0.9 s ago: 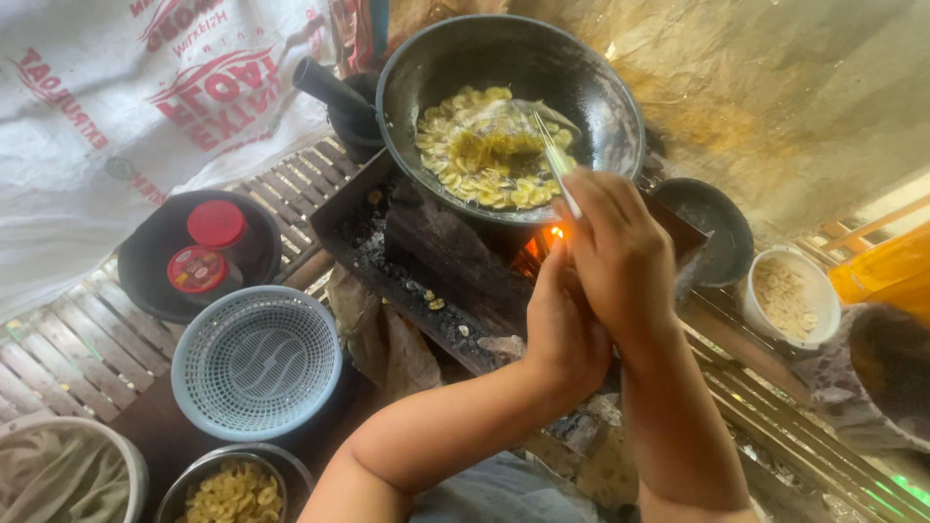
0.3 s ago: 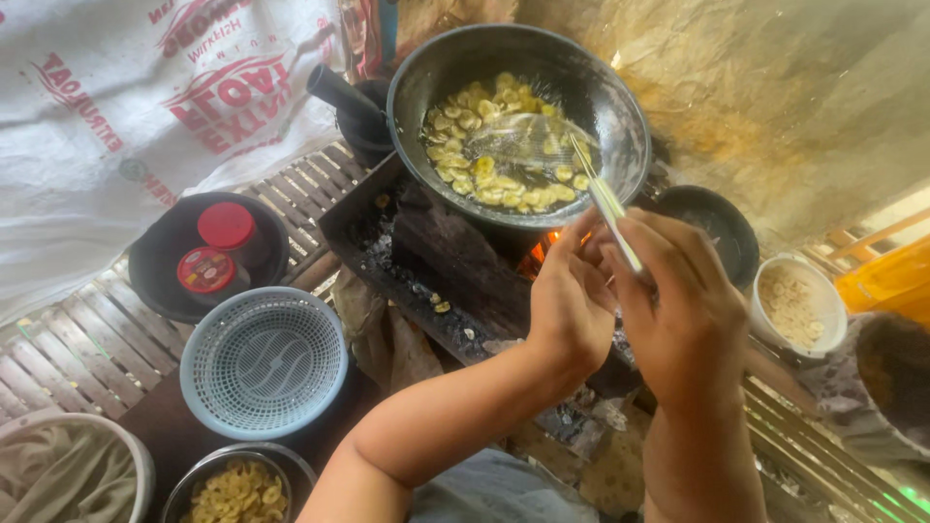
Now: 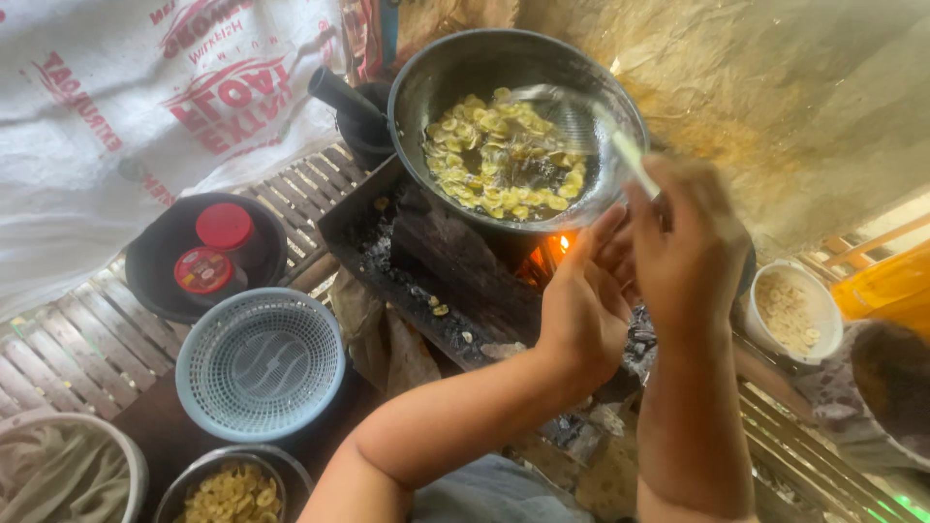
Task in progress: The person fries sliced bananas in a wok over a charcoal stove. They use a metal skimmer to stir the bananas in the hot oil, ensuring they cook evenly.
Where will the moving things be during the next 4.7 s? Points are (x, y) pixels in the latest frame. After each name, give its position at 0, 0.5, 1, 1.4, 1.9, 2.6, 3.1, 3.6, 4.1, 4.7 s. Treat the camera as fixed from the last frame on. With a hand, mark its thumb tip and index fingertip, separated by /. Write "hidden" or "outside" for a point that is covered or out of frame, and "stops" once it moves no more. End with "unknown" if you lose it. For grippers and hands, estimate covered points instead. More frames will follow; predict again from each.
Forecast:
metal wire skimmer with pale handle: (599, 119) (575, 135) (572, 165) (575, 165) (565, 88) (575, 154) (556, 135) (592, 82) (556, 68) (576, 144)
left hand: (586, 228)/(625, 205) (580, 229)/(611, 210) (593, 235)/(628, 223) (601, 235)/(632, 220) (585, 222)/(609, 191) (590, 230)/(624, 211) (590, 230)/(630, 220) (597, 210)/(632, 189) (573, 211)/(607, 189) (585, 240)/(617, 221)
right hand: (625, 181)/(639, 165) (628, 243)/(635, 220) (609, 237)/(621, 209) (626, 237)/(642, 218) (595, 148)/(603, 126) (615, 225)/(629, 202) (599, 221)/(612, 190) (616, 155)/(632, 136) (589, 146)/(601, 128) (603, 216)/(616, 189)

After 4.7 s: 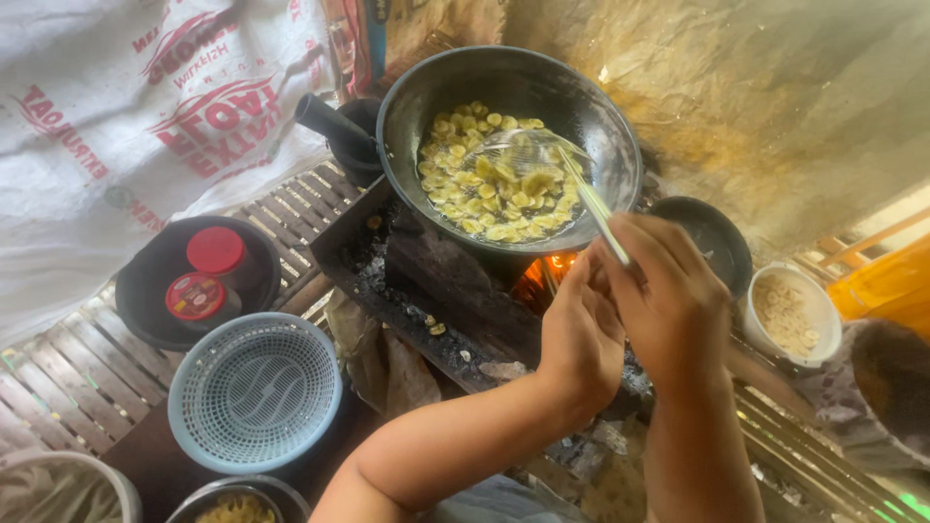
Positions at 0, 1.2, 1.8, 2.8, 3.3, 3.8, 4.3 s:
metal wire skimmer with pale handle: (568, 164) (581, 101) (558, 162) (620, 120) (544, 102) (548, 160) (584, 161)
left hand: (581, 255)/(612, 235) (591, 250)/(630, 226) (597, 264)/(626, 247) (615, 273)/(648, 244) (585, 256)/(608, 218) (589, 273)/(622, 250) (594, 280)/(626, 249)
right hand: (598, 235)/(610, 208) (617, 168)/(633, 148) (604, 245)/(614, 215) (653, 193)/(671, 183) (581, 164)/(591, 145) (586, 240)/(598, 215) (625, 258)/(642, 240)

